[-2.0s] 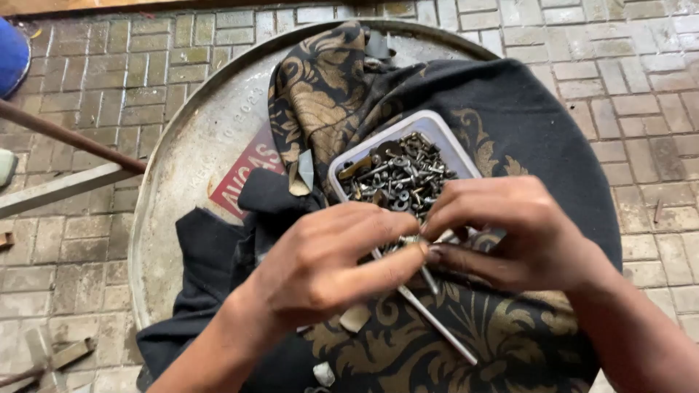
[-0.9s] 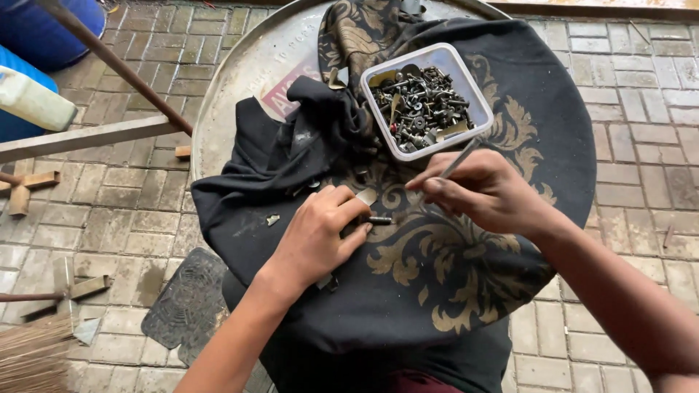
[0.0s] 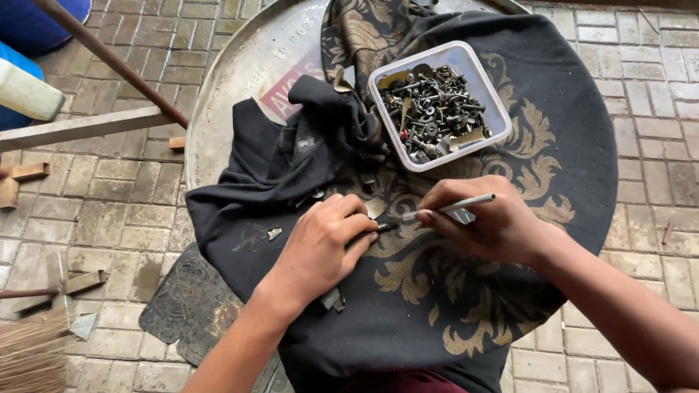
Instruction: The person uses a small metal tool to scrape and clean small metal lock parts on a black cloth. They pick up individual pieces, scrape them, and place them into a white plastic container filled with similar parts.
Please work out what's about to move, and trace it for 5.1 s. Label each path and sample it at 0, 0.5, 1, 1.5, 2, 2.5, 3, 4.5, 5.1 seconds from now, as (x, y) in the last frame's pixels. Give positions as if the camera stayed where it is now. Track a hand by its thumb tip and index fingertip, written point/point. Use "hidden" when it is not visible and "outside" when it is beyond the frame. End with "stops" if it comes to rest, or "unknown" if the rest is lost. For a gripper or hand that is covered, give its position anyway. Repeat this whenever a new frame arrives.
small metal-handled brush: (443, 209) (444, 221) (443, 222) (452, 208) (449, 232) (450, 226) (443, 219) stops
right hand: (424, 213)/(424, 219) (422, 225)/(425, 231) (421, 227)/(424, 231) (421, 223)/(429, 220) (407, 238)/(433, 240) (408, 223)/(438, 229) (402, 219)/(434, 224) (403, 206)/(435, 218) (404, 207)/(432, 217)

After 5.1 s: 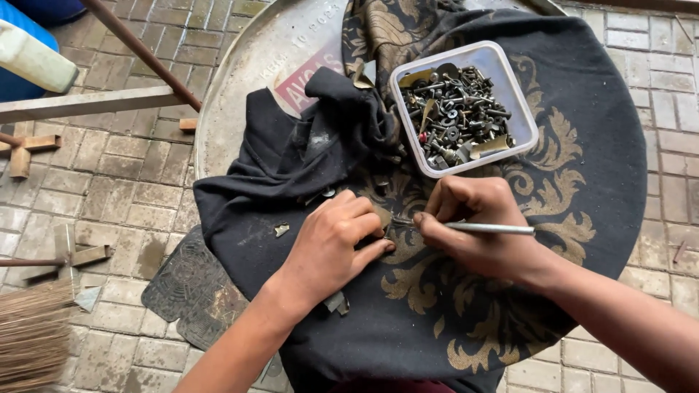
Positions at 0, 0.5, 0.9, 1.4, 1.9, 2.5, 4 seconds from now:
small metal-handled brush: (464, 227) (473, 203) (464, 235) (441, 220) (384, 282) (398, 225) (491, 240)
small metal bolt: (387, 229) (387, 224) (386, 240) (369, 234) (310, 207) (308, 204) (376, 243)
left hand: (389, 244)/(375, 236) (385, 244)/(375, 242) (383, 257)/(369, 256) (372, 243)/(367, 231) (324, 218)/(303, 207) (321, 212)/(300, 202) (377, 261)/(384, 224)
right hand: (420, 214)/(448, 227) (427, 197)/(443, 206) (421, 238)/(436, 232) (412, 217)/(404, 215) (346, 306)/(354, 275) (378, 216)/(377, 214) (439, 231)/(438, 246)

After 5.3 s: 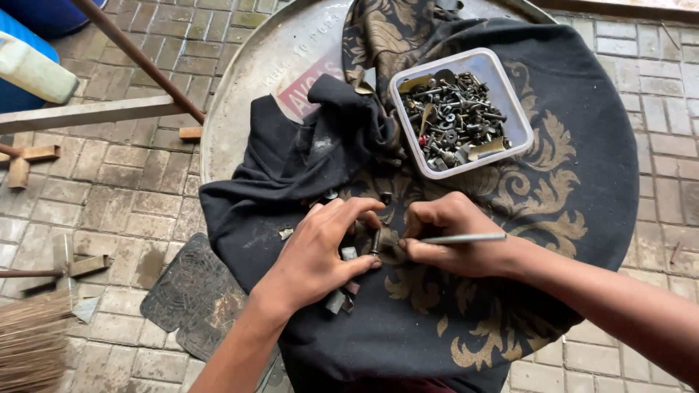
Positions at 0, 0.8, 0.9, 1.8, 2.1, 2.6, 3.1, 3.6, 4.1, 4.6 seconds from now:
small metal-handled brush: (448, 240) (448, 262) (446, 258) (449, 260) (449, 258) (442, 248) (458, 225) (462, 221) (447, 246) (444, 246)
left hand: (377, 265)/(385, 208) (375, 264)/(386, 214) (375, 264)/(386, 216) (378, 265)/(388, 222) (377, 265)/(388, 220) (376, 266)/(387, 221) (378, 268)/(392, 207) (377, 265)/(396, 210) (377, 266)/(387, 205) (377, 266)/(386, 203)
right hand: (407, 243)/(418, 246) (402, 259)/(416, 257) (399, 254)/(413, 252) (405, 253)/(416, 257) (399, 256)/(417, 258) (406, 254)/(414, 253) (409, 240)/(414, 233) (414, 232)/(422, 230) (400, 243)/(417, 247) (403, 243)/(419, 244)

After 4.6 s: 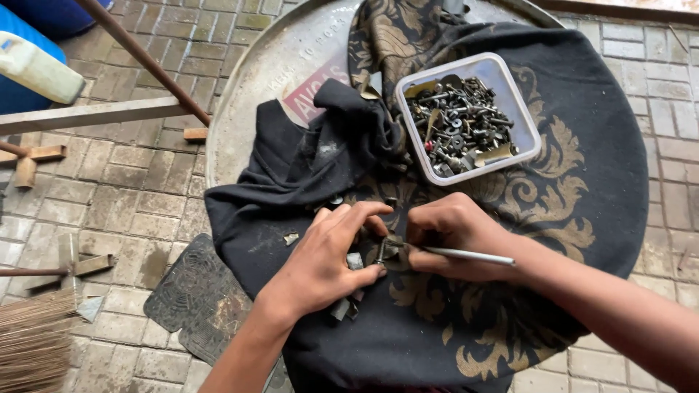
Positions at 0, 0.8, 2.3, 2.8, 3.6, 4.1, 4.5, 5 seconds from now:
small metal-handled brush: (450, 253) (446, 236) (467, 228) (456, 256) (456, 259) (459, 254) (458, 252) (455, 249)
left hand: (382, 272)/(393, 209) (380, 273)/(390, 210) (373, 259)/(389, 219) (376, 255)/(377, 248) (375, 256)/(374, 250) (376, 256)/(375, 250) (374, 257)/(375, 253) (374, 250)/(372, 257)
right hand: (409, 249)/(425, 250) (398, 237)/(411, 240) (415, 225)/(429, 232) (398, 247)/(425, 256) (395, 256)/(432, 258) (398, 246)/(431, 255) (399, 245)/(431, 253) (399, 239)/(428, 250)

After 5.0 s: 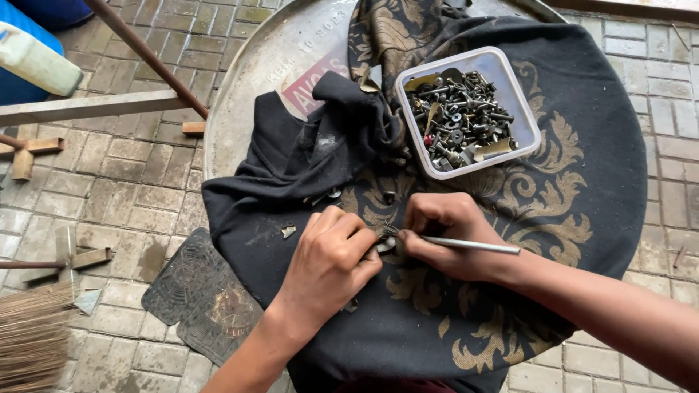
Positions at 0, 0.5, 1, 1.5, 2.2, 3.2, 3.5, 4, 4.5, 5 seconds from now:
small metal-handled brush: (452, 242) (446, 256) (447, 251) (442, 253) (444, 251) (445, 252) (446, 253) (441, 259) (444, 250) (428, 226)
left hand: (371, 242)/(369, 249) (373, 239)/(353, 256) (370, 241)/(354, 257) (367, 241)/(356, 254) (366, 236)/(355, 252) (360, 245)/(360, 243) (360, 242)/(356, 247) (362, 243)/(360, 241) (359, 241)/(356, 248) (361, 242)/(363, 242)
right hand: (397, 231)/(426, 243) (394, 246)/(419, 250) (392, 238)/(421, 246) (387, 241)/(418, 247) (389, 239)/(418, 244) (390, 237)/(419, 244) (392, 242)/(426, 246) (388, 241)/(419, 247) (388, 239)/(420, 244) (387, 236)/(413, 233)

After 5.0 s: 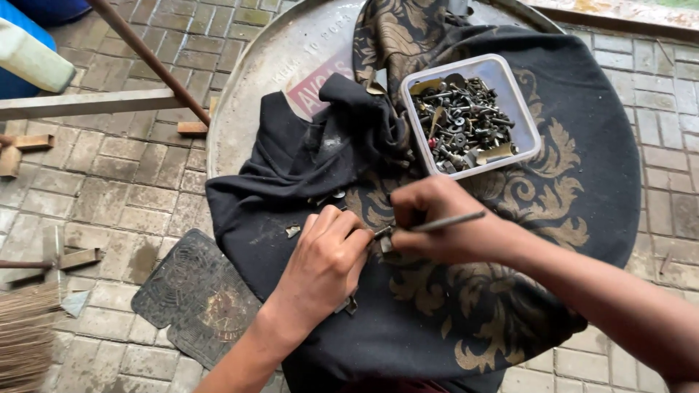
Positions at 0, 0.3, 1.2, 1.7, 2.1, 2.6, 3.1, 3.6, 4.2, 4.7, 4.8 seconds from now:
small metal-handled brush: (435, 225) (439, 225) (443, 236) (436, 244) (446, 237) (445, 241) (442, 243) (444, 244) (445, 240) (438, 243) (438, 247)
right hand: (394, 234)/(420, 231) (389, 231)/(420, 229) (382, 233)/(422, 234) (385, 245)/(422, 239) (389, 238)/(425, 234) (411, 247)/(435, 240) (399, 243)/(426, 242) (400, 245)/(430, 245) (403, 245)/(432, 244) (382, 242)/(420, 241) (384, 253)/(425, 245)

